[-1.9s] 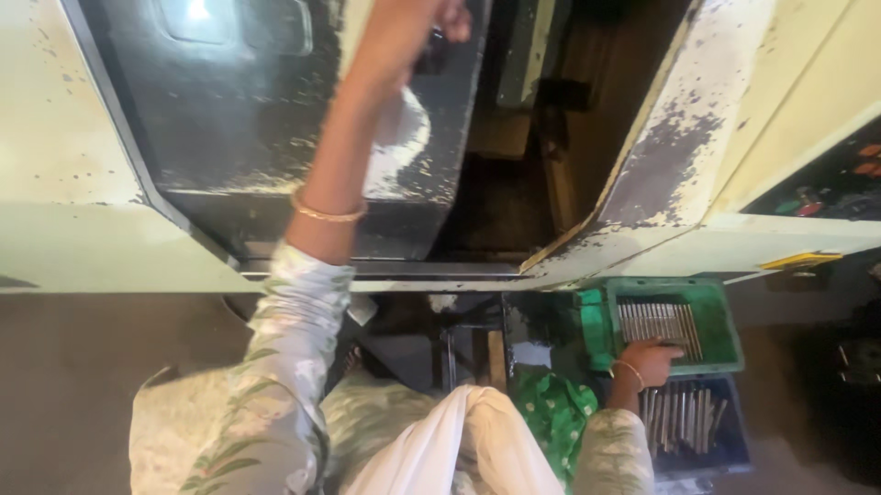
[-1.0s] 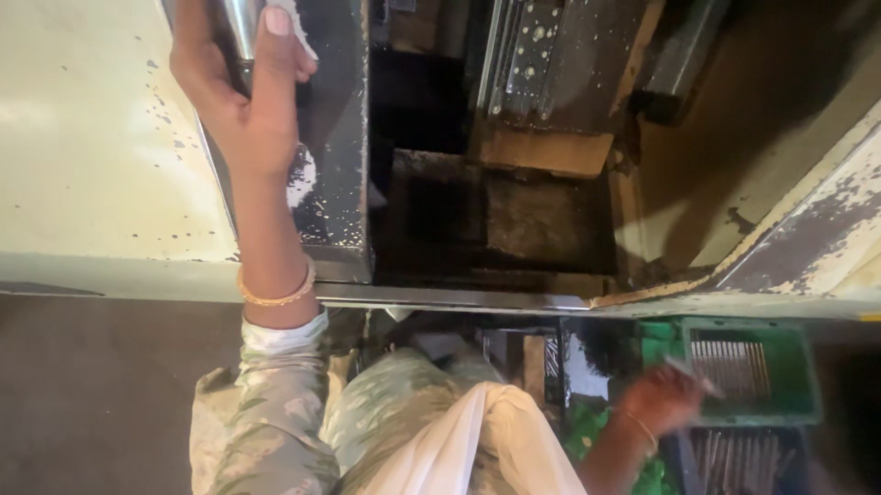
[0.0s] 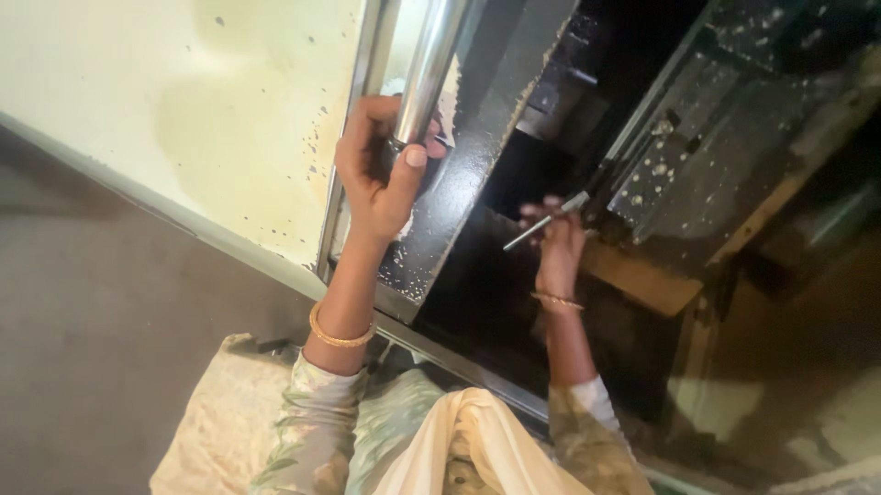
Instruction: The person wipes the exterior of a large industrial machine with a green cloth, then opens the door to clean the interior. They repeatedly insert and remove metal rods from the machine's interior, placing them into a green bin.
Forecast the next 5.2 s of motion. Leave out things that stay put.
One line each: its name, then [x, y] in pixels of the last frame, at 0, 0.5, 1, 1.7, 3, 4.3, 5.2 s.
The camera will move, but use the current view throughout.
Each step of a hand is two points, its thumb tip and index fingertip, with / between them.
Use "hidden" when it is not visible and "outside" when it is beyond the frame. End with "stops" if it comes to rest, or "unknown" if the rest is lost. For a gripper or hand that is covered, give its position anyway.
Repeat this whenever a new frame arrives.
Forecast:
dark sliding machine door with steel handle: [447, 144] [454, 131] [451, 127] [451, 126] [448, 121] [476, 107] [497, 106]
steel rod: [545, 221] hidden hidden hidden [634, 114] [608, 99] [614, 92]
steel rod: hidden [565, 75] [593, 92] [634, 119] [623, 88] [634, 98] [617, 75]
left hand: [420, 145]/[416, 114] [407, 138]/[414, 123] [406, 138]/[415, 124] [408, 136]/[418, 123] [397, 134]/[415, 124] [417, 136]/[431, 124] [436, 143]/[446, 123]
right hand: [558, 213]/[558, 196] [586, 94]/[583, 86] [606, 91]/[593, 83] [624, 110]/[609, 101] [619, 91]/[617, 78] [624, 98]/[612, 88] [606, 88]/[609, 68]

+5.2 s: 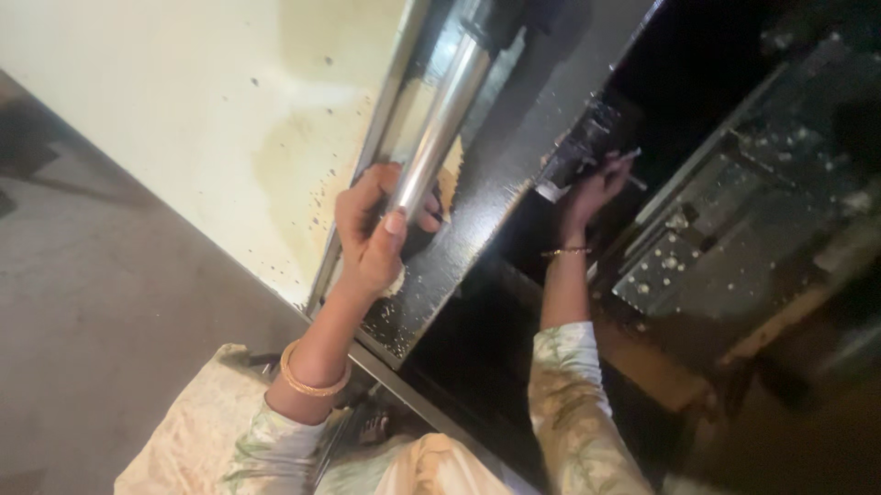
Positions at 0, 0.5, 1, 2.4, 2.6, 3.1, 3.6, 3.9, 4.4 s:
dark sliding machine door with steel handle: [468, 186] [429, 215] [421, 220] [421, 183] [407, 190] [415, 172] [416, 208] [407, 186] [487, 244]
steel rod: [622, 170] [604, 153] [596, 154] [567, 148] [567, 148] [567, 148] hidden hidden hidden
steel rod: [626, 155] [648, 188] [604, 187] [594, 183] [604, 170] [600, 158] [463, 375] [524, 494] outside
left hand: [396, 214]/[421, 190] [378, 187]/[407, 171] [376, 187]/[405, 171] [367, 197]/[390, 186] [351, 196]/[377, 184] [329, 205]/[362, 186] [365, 196]/[390, 182] [354, 167]/[371, 130] [517, 246]/[529, 225]
right hand: [613, 166]/[620, 147] [627, 192]/[645, 179] [587, 187]/[629, 172] [582, 177]/[602, 168] [590, 159]/[592, 162] [585, 159]/[601, 162] [475, 388]/[465, 371] outside outside

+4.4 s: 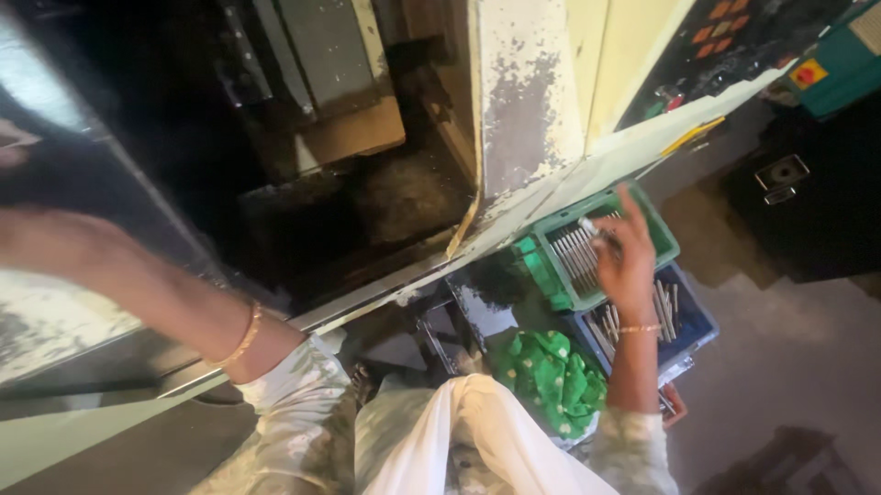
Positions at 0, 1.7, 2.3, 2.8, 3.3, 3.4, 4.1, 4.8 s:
dark sliding machine door with steel handle: [69, 186] [283, 183] [303, 194] stops
steel rod: [595, 232] [523, 282] [513, 292] [494, 296] [486, 305] [486, 306] [484, 310] [487, 315]
small metal measuring gauge: hidden hidden [488, 293] [472, 300] [471, 311] stops
left hand: outside [460, 103]/[419, 78] [490, 285]/[485, 278] [462, 270]/[470, 285] [470, 275]/[477, 292] [471, 276]/[477, 294] stops
right hand: [600, 240]/[598, 225] [510, 294]/[526, 284] [504, 305]/[505, 300] [498, 306]/[498, 291] [491, 311]/[491, 302] [491, 312]/[492, 303] [504, 315]/[492, 309] [500, 319]/[489, 316]

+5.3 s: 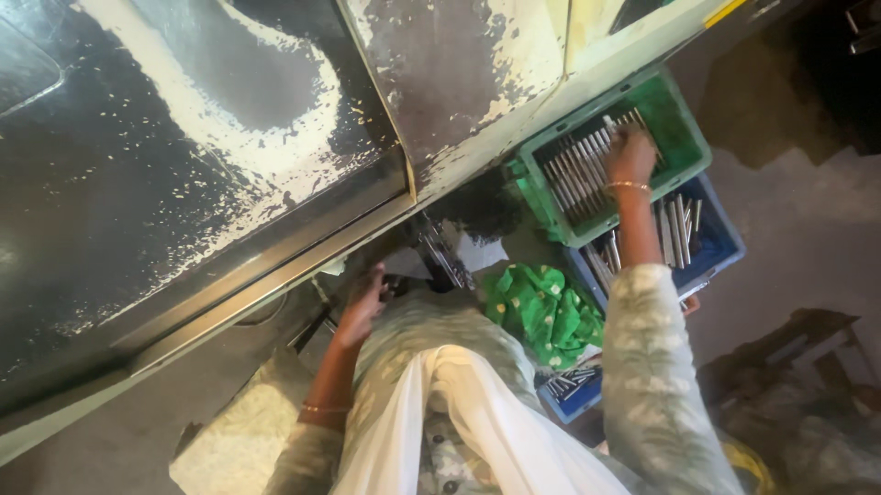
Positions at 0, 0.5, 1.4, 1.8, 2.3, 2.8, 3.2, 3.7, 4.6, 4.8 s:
green patterned cloth: [541, 312] [541, 312] [524, 331] [512, 337] [503, 337] [505, 335] [512, 326] stops
small metal measuring gauge: [384, 289] [380, 292] [456, 248] hidden hidden hidden hidden hidden hidden hidden
left hand: [378, 268]/[384, 273] [367, 284]/[377, 294] [459, 258]/[458, 244] [362, 308]/[372, 308] [305, 330]/[303, 327] [318, 325]/[315, 319] [302, 343]/[298, 340] [306, 330]/[306, 329] [299, 339]/[288, 342] [298, 338]/[290, 347]
right hand: [616, 137]/[616, 131] [616, 145]/[621, 134] [513, 346]/[541, 321] [501, 347]/[534, 322] [493, 347]/[530, 323] [494, 339]/[532, 311] [501, 332]/[536, 304] [504, 332]/[535, 304] [510, 319]/[536, 303] [512, 319]/[536, 303]

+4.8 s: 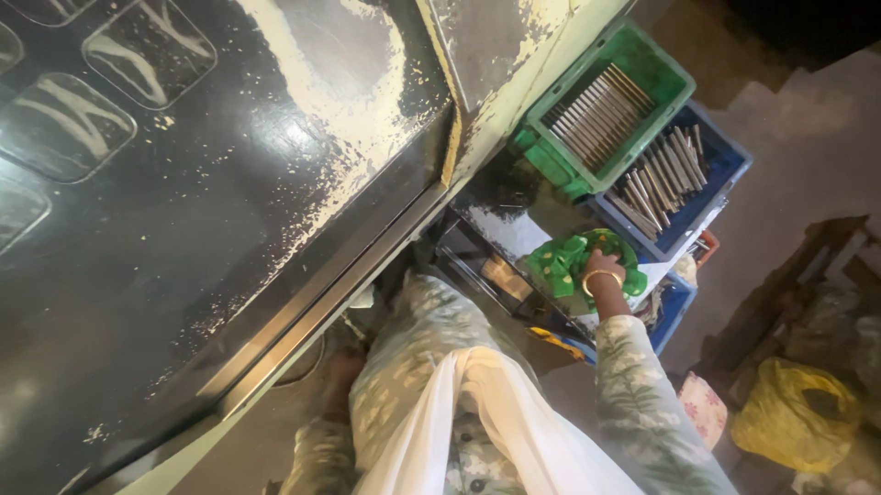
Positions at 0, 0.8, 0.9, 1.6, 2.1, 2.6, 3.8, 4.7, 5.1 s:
left hand: [371, 333]/[363, 346] [369, 339]/[364, 341] [370, 336]/[365, 334] [375, 330]/[369, 336] [377, 326]/[371, 330] [381, 337]/[376, 337] [375, 341]/[373, 334] [382, 331]/[379, 317] [395, 330]/[392, 330]
right hand: [577, 271]/[597, 250] [581, 265]/[597, 245] [579, 266]/[597, 245] [573, 258]/[597, 244] [569, 261]/[598, 245] [575, 263]/[598, 261] [572, 252]/[597, 248] [572, 251]/[595, 253] [574, 246]/[606, 224]

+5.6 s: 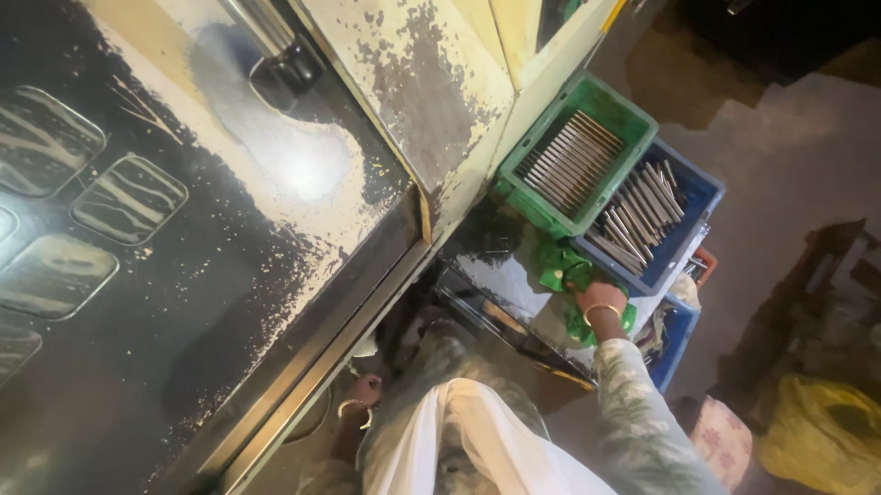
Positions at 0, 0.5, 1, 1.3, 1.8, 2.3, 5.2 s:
dark sliding machine door with steel handle: [165, 247] [165, 247] [165, 247] [165, 247] [119, 280] [105, 285] hidden
steel rod: hidden hidden hidden hidden hidden [599, 235] [569, 162]
green patterned cloth: [581, 285] [593, 295] [614, 294] [580, 309] stops
left hand: [387, 372]/[383, 369] [422, 306]/[430, 297] [215, 90]/[231, 81] [119, 8]/[139, 28] outside outside unknown
right hand: [567, 285]/[591, 291] [570, 284]/[590, 301] [579, 287]/[597, 274] [604, 258]/[610, 251] [588, 250]/[594, 245] [592, 241]/[601, 240] [559, 157]/[558, 160]

